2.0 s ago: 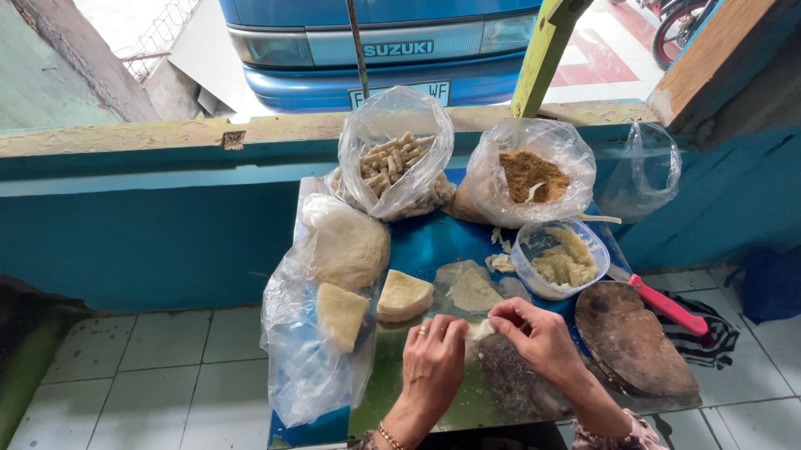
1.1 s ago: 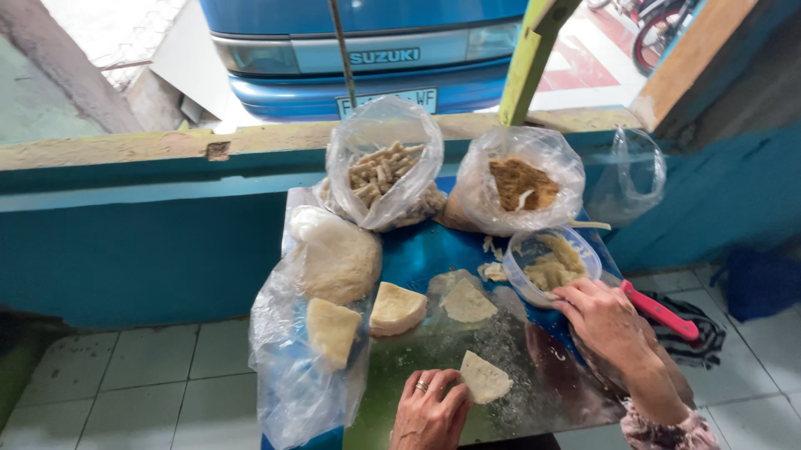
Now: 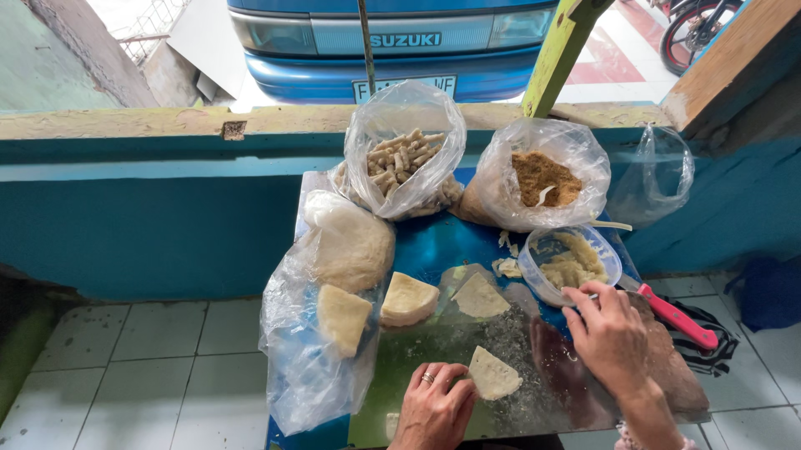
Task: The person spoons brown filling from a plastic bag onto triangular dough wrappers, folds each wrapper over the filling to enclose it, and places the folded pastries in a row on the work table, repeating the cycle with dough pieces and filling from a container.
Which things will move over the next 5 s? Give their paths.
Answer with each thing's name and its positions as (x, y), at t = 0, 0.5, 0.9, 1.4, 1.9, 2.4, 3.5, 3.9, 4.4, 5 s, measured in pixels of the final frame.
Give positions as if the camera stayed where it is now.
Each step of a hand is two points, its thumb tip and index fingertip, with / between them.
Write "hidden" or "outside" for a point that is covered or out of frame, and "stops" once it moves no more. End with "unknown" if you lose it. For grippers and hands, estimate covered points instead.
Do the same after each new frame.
small white plastic spoon: (544, 195) (544, 195) (544, 192) (554, 193) (530, 307) (506, 369) (567, 304) (583, 182) (561, 193) (561, 193)
left hand: (472, 398)/(468, 390) (474, 398)/(468, 391) (471, 389)/(467, 386) (472, 393)/(466, 387) (461, 371)/(463, 357) (479, 394)/(487, 370) (492, 399)/(491, 371) (485, 397)/(478, 380) (464, 380)/(460, 373) (474, 388)/(466, 386)
right hand: (564, 312)/(567, 292) (575, 232)/(572, 216) (540, 177)/(541, 176) (570, 178)/(562, 175) (559, 302)/(547, 294) (533, 363)/(526, 354) (599, 299)/(590, 292) (615, 161)/(603, 159) (548, 235)/(552, 220) (515, 382)/(518, 376)

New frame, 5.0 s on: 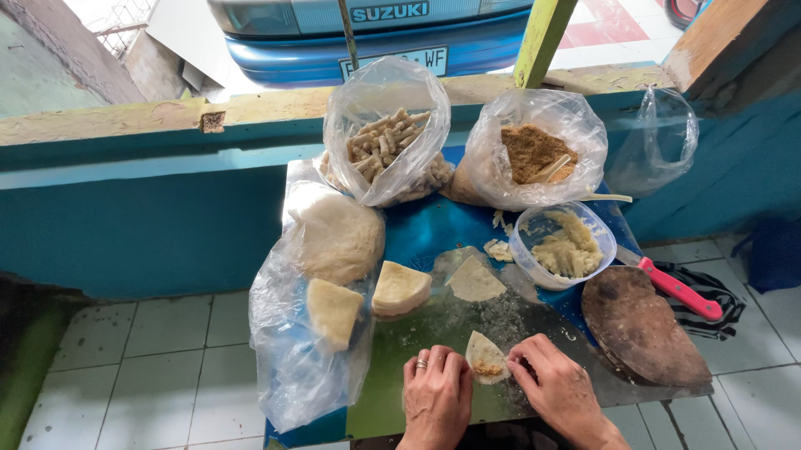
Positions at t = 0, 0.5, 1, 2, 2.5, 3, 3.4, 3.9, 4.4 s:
triangular dough wrapper: (486, 359) (483, 351) (482, 347) (478, 342) (478, 341) (476, 339) stops
left hand: (471, 373)/(462, 372) (483, 380)/(480, 368) (471, 375)/(476, 367) (475, 365)/(473, 358) (473, 355)/(470, 354) (469, 357)/(469, 355) (468, 350)/(467, 352) (466, 351)/(465, 348) (463, 349)/(462, 342)
right hand: (513, 365)/(515, 358) (501, 377)/(501, 360) (498, 385)/(490, 362) (488, 362)/(484, 353) (488, 368)/(488, 350) (486, 348)/(489, 340) (481, 356)/(480, 342) (489, 359)/(478, 333) (493, 349)/(475, 319)

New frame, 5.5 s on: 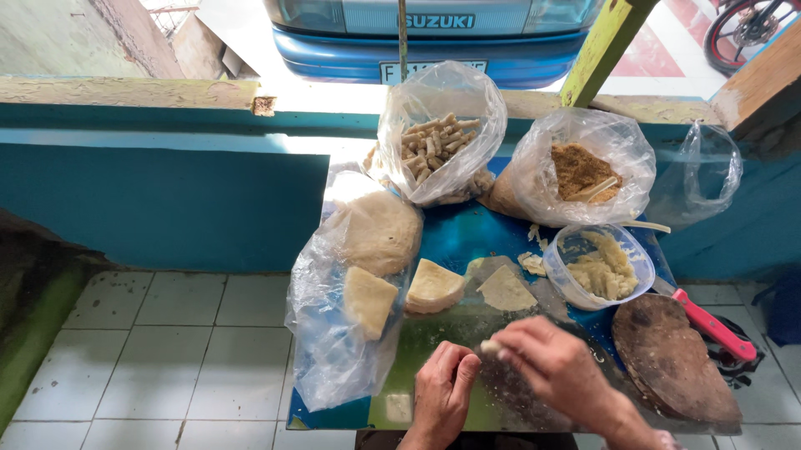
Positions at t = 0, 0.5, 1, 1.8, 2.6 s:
triangular dough wrapper: (492, 347) (469, 126) hidden hidden hidden
triangular dough wrapper: (506, 290) (506, 290) (491, 290) (568, 311) (520, 364)
left hand: (477, 356)/(472, 362) (479, 360)/(472, 366) (482, 364)/(474, 371) (480, 363)/(471, 370) (494, 377)/(493, 370)
right hand: (506, 356)/(500, 339) (491, 126)/(482, 113) (492, 300)/(495, 283) (588, 290)/(581, 288) (546, 369)/(553, 357)

